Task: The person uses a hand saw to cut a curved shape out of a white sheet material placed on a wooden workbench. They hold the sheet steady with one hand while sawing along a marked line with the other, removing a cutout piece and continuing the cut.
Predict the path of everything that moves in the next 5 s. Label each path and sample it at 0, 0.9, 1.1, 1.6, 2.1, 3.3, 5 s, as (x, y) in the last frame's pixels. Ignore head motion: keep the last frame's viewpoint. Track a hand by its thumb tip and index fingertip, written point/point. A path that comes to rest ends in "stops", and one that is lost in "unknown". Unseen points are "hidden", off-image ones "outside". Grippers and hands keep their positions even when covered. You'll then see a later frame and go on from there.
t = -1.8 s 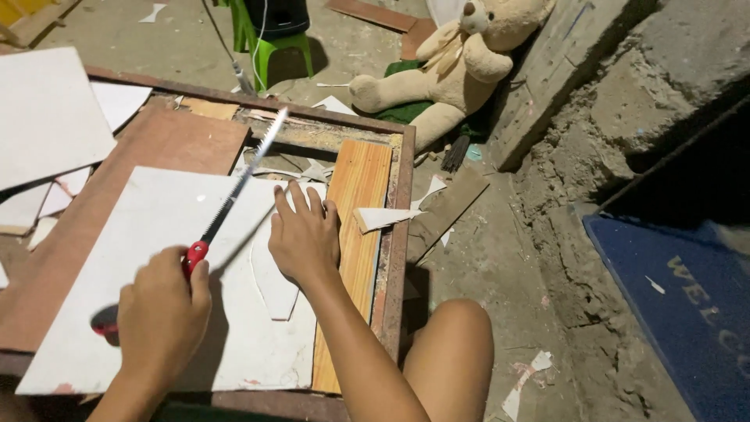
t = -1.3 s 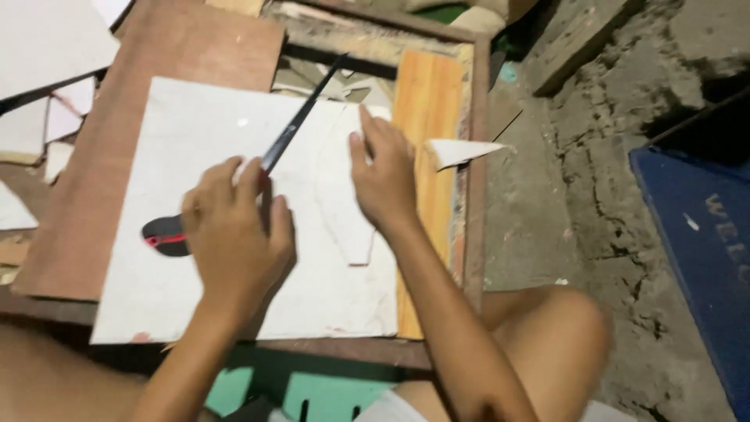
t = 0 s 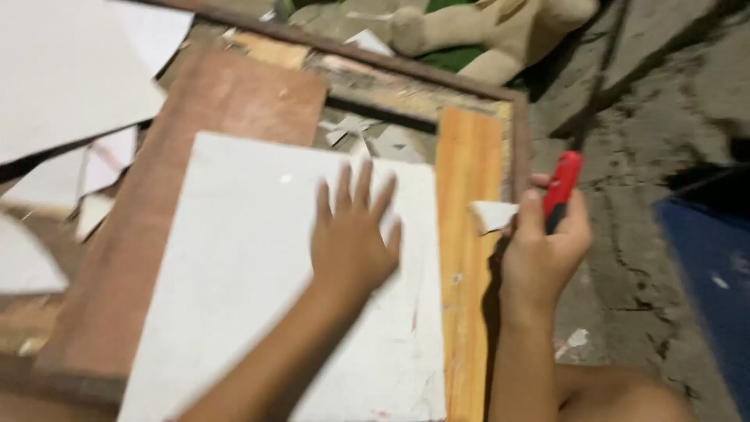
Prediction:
hand saw with red and black handle: (571, 158) (617, 169) (587, 165) (443, 248) (441, 263) (451, 268) (484, 323)
large white sheet with marked outline: (293, 287) (297, 279) (295, 280) (288, 277) (279, 284) (278, 294) (270, 287)
leaf-shaped white cutout: (346, 229) (258, 226) stops
left hand: (398, 224)/(392, 177) (375, 174)/(380, 151) (370, 165)/(375, 156) (364, 171)/(355, 164) stops
right hand: (532, 194)/(532, 182) (597, 197)/(577, 188) (573, 195)/(550, 185) (455, 283)/(455, 239) (452, 299)/(454, 257) (464, 307)/(469, 262) (529, 384)/(495, 359)

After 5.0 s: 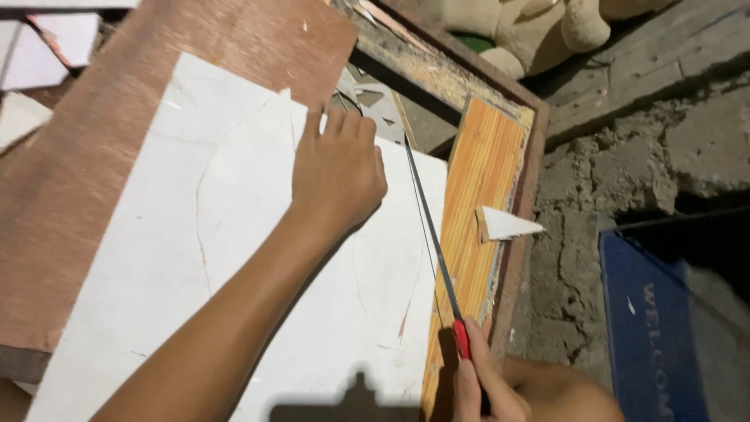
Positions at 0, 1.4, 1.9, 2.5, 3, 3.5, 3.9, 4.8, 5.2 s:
hand saw with red and black handle: (459, 324) (463, 335) (450, 304) (465, 349) (464, 332) (462, 331) (439, 265) (463, 283) (471, 290)
large white sheet with marked outline: (252, 264) (254, 272) (251, 272) (251, 281) (254, 275) (259, 262) (266, 256) (266, 262) (273, 257)
right hand: (494, 387)/(465, 360) (493, 381)/(480, 331) (466, 356)/(467, 304) (465, 353)/(466, 308) (471, 366)/(472, 321) (465, 360)/(460, 320) (435, 318)/(466, 260) (476, 349)/(472, 293) (484, 355)/(479, 302)

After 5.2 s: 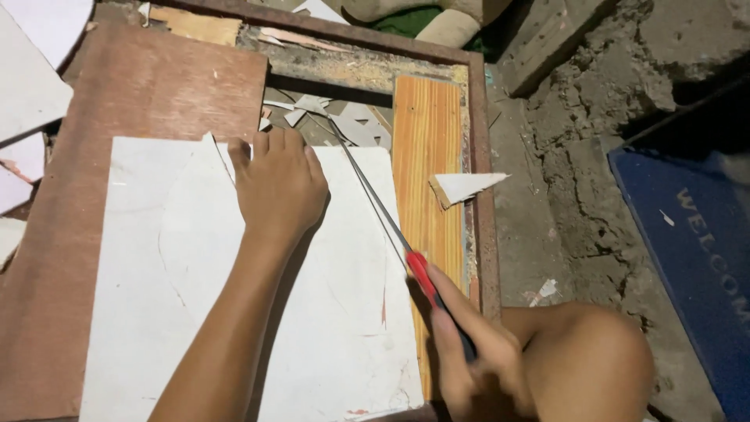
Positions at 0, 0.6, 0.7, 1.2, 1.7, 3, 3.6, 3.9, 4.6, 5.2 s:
hand saw with red and black handle: (412, 256) (403, 230) (413, 251) (391, 224) (402, 244) (408, 259) (407, 242) (381, 222) (401, 239) (408, 240)
large white sheet with marked outline: (252, 281) (253, 274) (250, 279) (250, 292) (243, 288) (238, 283) (240, 285) (233, 285) (239, 281) (248, 276)
left hand: (307, 152)/(298, 154) (303, 146)/(291, 130) (301, 144)/(293, 135) (292, 149)/(292, 151) (290, 160)/(297, 162) (294, 159)/(293, 154) (287, 162)/(293, 167) (290, 162)/(292, 163) (301, 170)/(289, 130) (308, 170)/(301, 138)
right hand: (437, 310)/(425, 265) (425, 291)/(415, 247) (435, 302)/(422, 256) (415, 274)/(402, 228) (433, 295)/(422, 248) (438, 311)/(418, 262) (426, 290)/(410, 242) (395, 273)/(381, 222) (425, 281)/(410, 239) (439, 298)/(416, 250)

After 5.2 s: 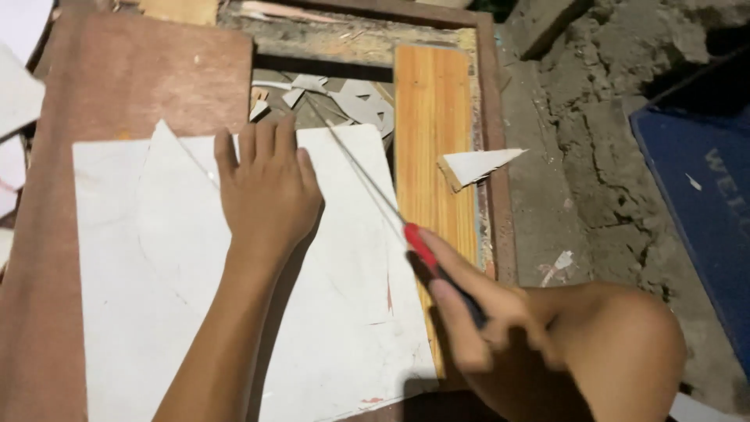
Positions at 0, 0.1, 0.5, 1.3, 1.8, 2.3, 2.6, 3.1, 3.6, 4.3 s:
hand saw with red and black handle: (410, 229) (407, 230) (376, 213) (392, 222) (375, 219) (397, 230) (372, 218) (377, 216) (370, 204) (370, 197)
large white sheet with marked outline: (244, 272) (241, 273) (230, 286) (244, 275) (244, 284) (232, 285) (225, 284) (242, 279) (244, 275) (248, 274)
left hand: (299, 154)/(289, 118) (296, 157)/(290, 129) (287, 180)/(281, 167) (297, 195)/(287, 144) (298, 200)/(284, 145) (305, 208)/(288, 151) (304, 210)/(282, 152) (306, 204)/(285, 149) (312, 203)/(291, 147) (317, 206)/(298, 150)
right hand: (447, 291)/(420, 239) (435, 281)/(420, 235) (401, 265)/(386, 209) (416, 275)/(393, 221) (393, 268)/(379, 216) (420, 279)/(405, 229) (392, 271)/(376, 218) (400, 263)/(383, 217) (397, 251)/(383, 205) (396, 249)/(386, 201)

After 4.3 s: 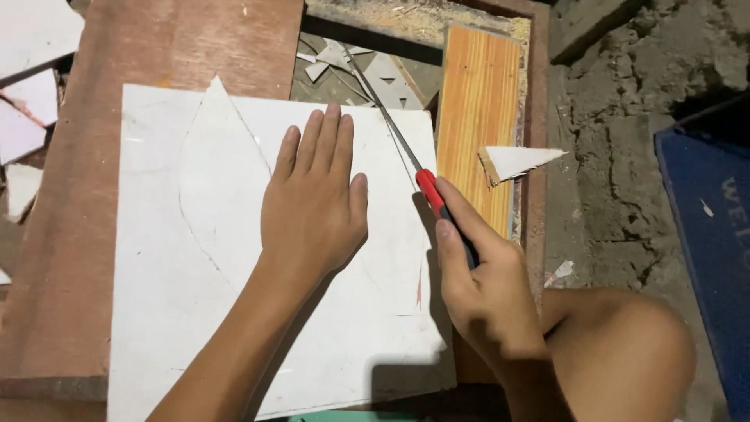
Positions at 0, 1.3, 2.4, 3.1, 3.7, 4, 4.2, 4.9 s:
hand saw with red and black handle: (423, 173) (462, 226) (442, 206) (457, 200) (464, 229) (450, 211) (442, 211) (450, 206)
large white sheet with marked outline: (281, 240) (272, 241) (265, 236) (261, 238) (265, 238) (268, 242) (264, 238) (262, 235)
left hand: (359, 178)/(346, 117) (346, 159)/(333, 99) stops
right hand: (446, 230)/(437, 180) (494, 287)/(474, 226) (471, 256)/(454, 204) (491, 269)/(489, 218) (505, 294)/(486, 236) (491, 266)/(468, 211) (476, 262)/(460, 213) (478, 264)/(462, 209)

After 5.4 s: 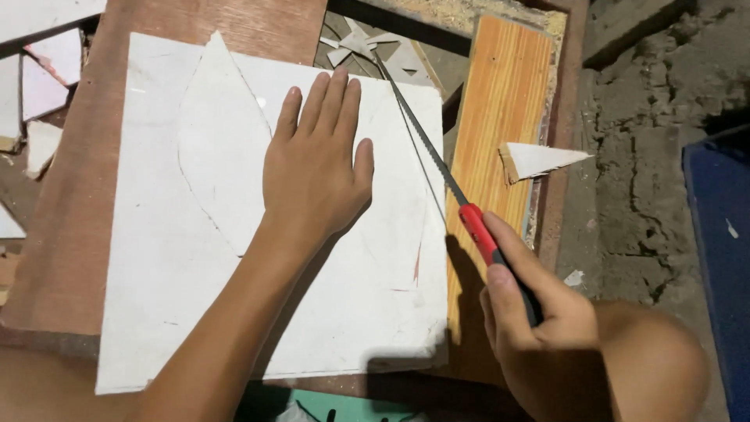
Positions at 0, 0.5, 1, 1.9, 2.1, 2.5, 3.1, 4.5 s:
hand saw with red and black handle: (468, 209) (441, 162) (496, 202) (480, 215) (438, 177) (437, 177) (473, 202) (459, 201)
right hand: (494, 264)/(488, 218) (459, 216)/(451, 167) (544, 262)/(525, 203) (511, 276)/(498, 220) (463, 240)/(449, 188) (462, 235)/(455, 182) (504, 261)/(491, 203) (479, 252)/(462, 201)

